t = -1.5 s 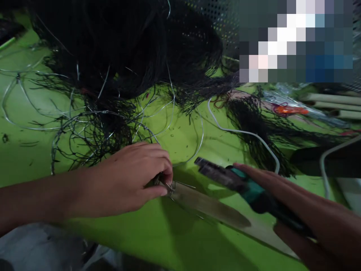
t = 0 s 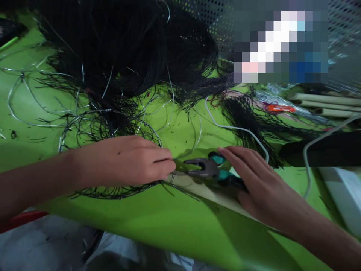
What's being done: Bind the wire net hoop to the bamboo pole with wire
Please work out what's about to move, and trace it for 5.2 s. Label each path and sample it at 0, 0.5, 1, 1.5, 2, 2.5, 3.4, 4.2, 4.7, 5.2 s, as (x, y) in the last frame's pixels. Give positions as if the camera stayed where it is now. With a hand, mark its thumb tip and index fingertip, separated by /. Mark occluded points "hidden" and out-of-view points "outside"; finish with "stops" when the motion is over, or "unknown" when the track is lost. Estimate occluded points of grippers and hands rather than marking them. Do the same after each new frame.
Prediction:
green and black pliers: (217, 169) (221, 156) (218, 154) (217, 160) (200, 176) (193, 172) (193, 175) (195, 176) (197, 176) (203, 174)
bamboo pole: hidden (255, 216) (292, 244) (270, 230) (242, 208) (219, 196) (227, 187) (243, 199) (251, 214) (251, 214)
wire hoop with black net: hidden (113, 135) (123, 142) (109, 147) (110, 146) (110, 146) (112, 143) (113, 145) (111, 144) (110, 148)
right hand: (240, 179)/(218, 150) (238, 172)/(227, 142) (235, 171)/(227, 141) (237, 173)/(221, 143) (229, 174)/(202, 154) (215, 166)/(196, 148) (211, 158)/(197, 154) (210, 171)/(195, 157) (215, 173)/(200, 163) (242, 174)/(206, 157)

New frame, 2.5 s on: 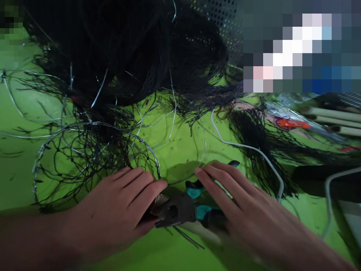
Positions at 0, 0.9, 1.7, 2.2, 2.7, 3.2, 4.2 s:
green and black pliers: (193, 205) (194, 208) (195, 205) (197, 205) (204, 207) (210, 200) (224, 182)
bamboo pole: (226, 245) (238, 241) (258, 260) outside outside outside (231, 264)
left hand: (158, 207)/(164, 185) (168, 220)/(166, 196) (171, 218)/(159, 198) (170, 224)/(156, 197) (163, 213)/(156, 196) (167, 213)/(168, 194) (168, 213)/(164, 204)
right hand: (220, 197)/(198, 172) (215, 185)/(198, 178) (212, 197)/(196, 180) (219, 202)/(201, 188) (253, 212)/(210, 184) unknown

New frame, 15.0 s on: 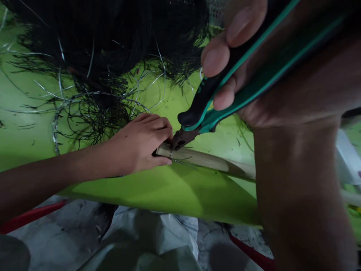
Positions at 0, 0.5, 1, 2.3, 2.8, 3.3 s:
bamboo pole: (240, 170) (244, 172) (292, 197) outside hidden hidden
wire hoop with black net: (104, 128) (104, 129) (94, 132) (84, 142) hidden hidden
left hand: (168, 157)/(169, 140) (169, 158)/(169, 142) (172, 156)/(169, 143) (204, 174)/(206, 148) unknown

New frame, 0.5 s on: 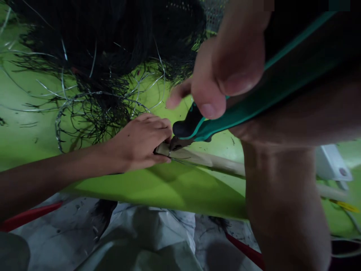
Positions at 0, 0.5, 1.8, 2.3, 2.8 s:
bamboo pole: (237, 169) (278, 189) (334, 218) hidden hidden
wire hoop with black net: (105, 128) (97, 131) (93, 138) hidden hidden
left hand: (168, 156)/(168, 142) (171, 154)/(168, 142) (200, 169)/(203, 146) unknown

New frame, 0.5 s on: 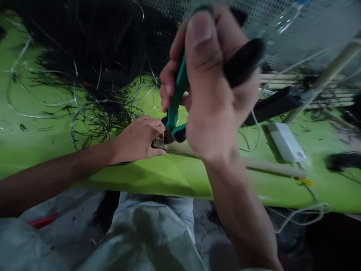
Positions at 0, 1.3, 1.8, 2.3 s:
bamboo pole: (241, 162) (268, 171) hidden hidden
left hand: (166, 146)/(164, 137) (186, 148)/(188, 135) unknown

